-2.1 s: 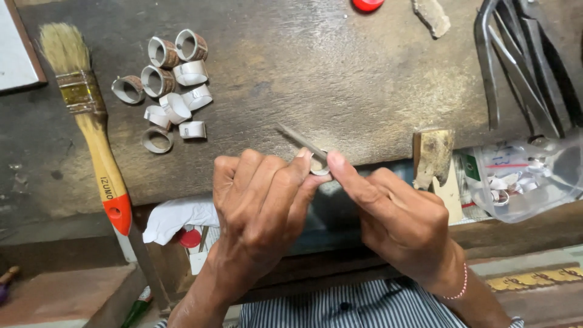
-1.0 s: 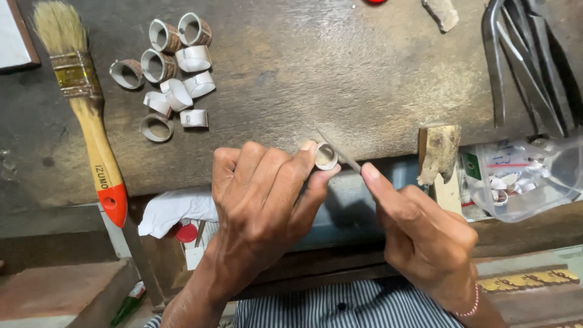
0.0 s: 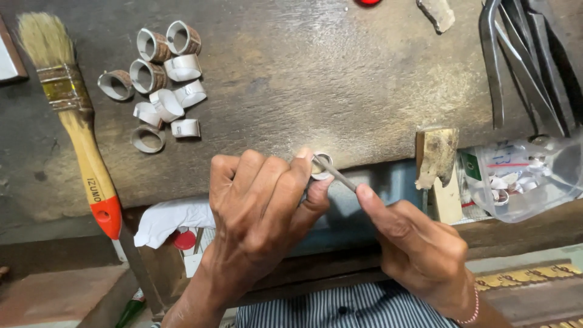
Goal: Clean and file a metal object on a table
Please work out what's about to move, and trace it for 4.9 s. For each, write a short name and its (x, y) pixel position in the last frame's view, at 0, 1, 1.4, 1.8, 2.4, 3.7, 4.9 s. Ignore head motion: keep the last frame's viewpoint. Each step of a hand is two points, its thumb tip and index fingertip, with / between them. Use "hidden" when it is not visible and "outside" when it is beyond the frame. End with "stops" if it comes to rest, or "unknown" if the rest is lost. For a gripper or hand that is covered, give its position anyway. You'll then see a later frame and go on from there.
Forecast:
wide silver ring: (320, 167) (321, 169) (320, 169) (320, 168) (322, 169) (320, 169) (339, 195)
small metal file: (339, 176) (329, 166) (337, 174) (337, 177) (321, 162) (327, 175) (362, 165)
left hand: (325, 178)/(310, 161) (326, 178)/(311, 166) (322, 179)/(310, 167) (325, 177)/(311, 164) (326, 178)/(309, 165) (320, 181)/(307, 172) (339, 210)/(324, 191)
right hand: (387, 209)/(364, 194) (374, 198)/(351, 179) (380, 205)/(358, 188) (380, 214)/(364, 195) (373, 197)/(348, 176) (369, 209)/(352, 191) (367, 203)/(361, 176)

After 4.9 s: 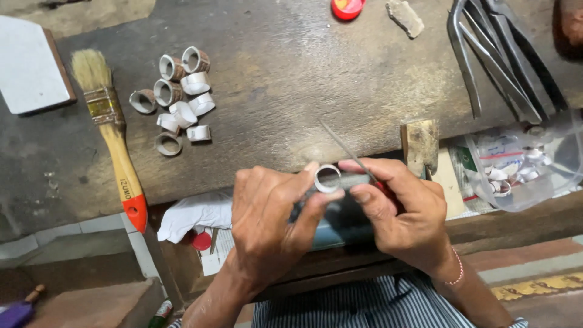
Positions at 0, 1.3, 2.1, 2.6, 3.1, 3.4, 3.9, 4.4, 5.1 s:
wide silver ring: (328, 179) (347, 190) (342, 188) (338, 189) (306, 165) (305, 160) (301, 158) (308, 165) (304, 159)
small metal file: (352, 155) (352, 159) (347, 163) (344, 174) (335, 143) (326, 138) (323, 140) stops
left hand: (329, 191)/(314, 176) (354, 208)/(339, 177) (346, 205)/(331, 180) (344, 206)/(332, 175) (316, 172)/(298, 150) (317, 172)/(303, 163) (308, 170)/(288, 151) (306, 175)/(296, 163) (309, 174)/(291, 154)
right hand: (357, 187)/(352, 165) (366, 192)/(357, 192) (361, 194)/(354, 191) (356, 199)/(354, 188) (359, 184)/(358, 154) (357, 179)/(348, 151) (363, 175)/(347, 151) (362, 177)/(347, 150) (361, 179)/(345, 155)

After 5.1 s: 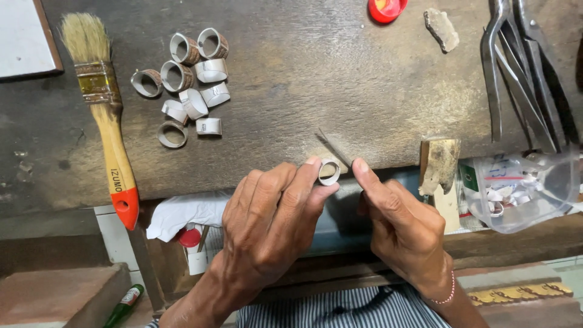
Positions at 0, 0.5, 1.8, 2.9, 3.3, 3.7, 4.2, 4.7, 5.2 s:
small metal file: (340, 153) (340, 153) (337, 171) (333, 170) (335, 168) (335, 157) (335, 165) (344, 174) (337, 171)
left hand: (332, 187)/(315, 164) (334, 187)/(316, 160) (331, 174)/(316, 165) (330, 180)/(319, 170) (329, 176)/(321, 173) (340, 180)/(320, 163) (354, 185)/(323, 166) (344, 185)/(320, 168) (343, 186)/(319, 168)
right hand: (375, 193)/(364, 168) (368, 198)/(363, 166) (386, 204)/(363, 187) (392, 205)/(360, 187) (379, 210)/(364, 185) (377, 211)/(364, 173) (379, 208)/(364, 182) (394, 212)/(372, 191) (393, 208)/(368, 192)

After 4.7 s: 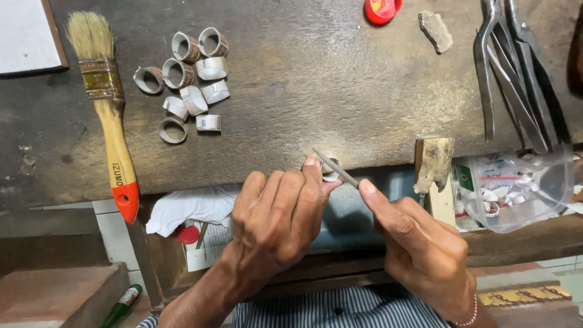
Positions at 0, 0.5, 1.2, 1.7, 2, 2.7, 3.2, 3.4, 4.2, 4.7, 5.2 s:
wide silver ring: (331, 169) (330, 169) (327, 169) (329, 167) (328, 176) (309, 187) (314, 188) (314, 185) (312, 183) (293, 191) (287, 192)
small metal file: (340, 170) (333, 167) (319, 151) (320, 136) (346, 151) (341, 157) (341, 160) (340, 161) (340, 162) (342, 158) (349, 157)
left hand: (339, 180)/(315, 164) (337, 181)/(314, 163) (329, 180)/(317, 177) (336, 181)/(316, 166) (327, 186)/(318, 166) (308, 214)/(313, 165) (321, 210)/(317, 168) (318, 207)/(311, 160) (310, 190)/(312, 169) (302, 206)/(290, 181) (304, 213)/(276, 195)
right hand: (388, 208)/(366, 187) (387, 204)/(362, 188) (371, 189)/(345, 167) (377, 180)/(349, 154) (386, 198)/(373, 166) (371, 195)/(363, 168) (368, 196)/(362, 169) (366, 196)/(362, 169) (363, 198)/(362, 169) (367, 198)/(364, 171) (369, 193)/(375, 173)

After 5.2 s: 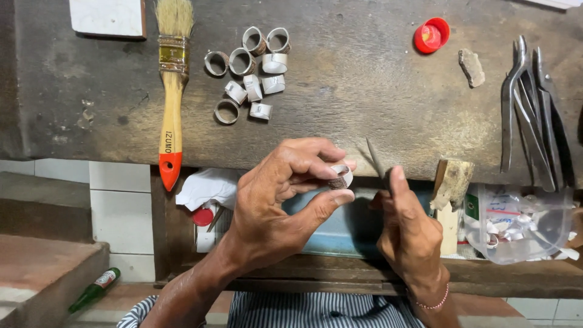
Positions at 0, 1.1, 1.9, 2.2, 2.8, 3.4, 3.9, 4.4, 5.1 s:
wide silver ring: (340, 177) (333, 166) (332, 167) (352, 173) (360, 162) (360, 163) (367, 164) stops
small metal file: (378, 164) (378, 163) (378, 164) (376, 163) (383, 162) (383, 162) (365, 162) (366, 164) (363, 147)
left hand: (350, 198)/(331, 176) (345, 184)/(335, 141) (344, 182)/(337, 154) (354, 188)/(351, 157) (368, 174)/(356, 146) (373, 179)/(350, 156) (371, 177)/(357, 152) (371, 179)/(359, 157) (375, 174)/(356, 162)
right hand: (390, 201)/(403, 182) (398, 202)/(398, 175) (389, 204)/(396, 176) (384, 204)/(397, 176) (407, 204)/(403, 177) (407, 202)/(405, 176) (396, 201)/(387, 176) (397, 204)/(389, 180) (409, 188)/(389, 163)

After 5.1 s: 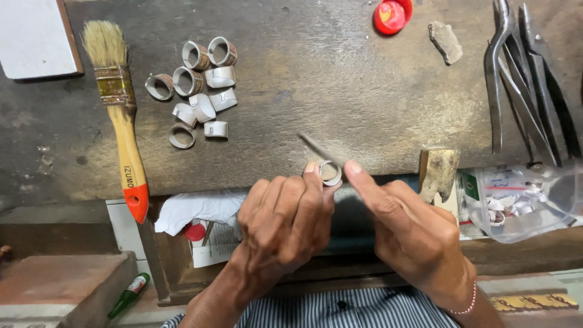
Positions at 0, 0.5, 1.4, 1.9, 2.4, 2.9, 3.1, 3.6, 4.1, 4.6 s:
small metal file: (326, 154) (340, 167) (340, 163) (332, 165) (337, 167) (337, 180) (318, 155) (320, 153) (335, 173) (331, 171)
left hand: (333, 188)/(316, 174) (348, 185)/(322, 167) (341, 186)/(320, 168) (334, 188)/(318, 168) (332, 189)/(320, 169) (333, 187)/(318, 172) (326, 186)/(318, 172) (333, 189)/(328, 185) (339, 192)/(321, 171) (333, 189)/(323, 174)
right hand: (379, 193)/(354, 169) (388, 201)/(366, 183) (395, 202)/(365, 183) (392, 200)/(362, 182) (400, 203)/(365, 183) (394, 214)/(363, 191) (387, 194)/(342, 172) (366, 198)/(345, 169) (387, 215)/(358, 192) (389, 213)/(356, 192)

